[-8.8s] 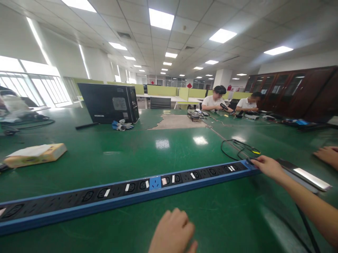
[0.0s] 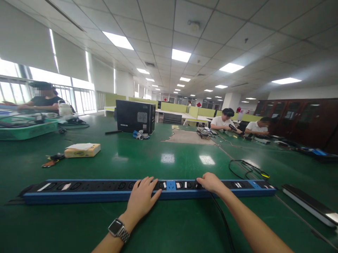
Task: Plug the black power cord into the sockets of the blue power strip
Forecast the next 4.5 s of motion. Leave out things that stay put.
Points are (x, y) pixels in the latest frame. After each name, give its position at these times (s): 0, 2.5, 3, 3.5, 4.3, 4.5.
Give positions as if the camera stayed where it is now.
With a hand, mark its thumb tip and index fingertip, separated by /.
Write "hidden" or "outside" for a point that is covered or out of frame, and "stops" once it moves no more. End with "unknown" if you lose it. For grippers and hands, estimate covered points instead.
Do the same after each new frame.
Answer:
black power cord with plug: (200, 185) hidden hidden (306, 186) (272, 189) (270, 189)
left hand: (160, 188)/(158, 180) (166, 209)/(158, 192) (165, 208)/(158, 192) (164, 207)/(157, 191) stops

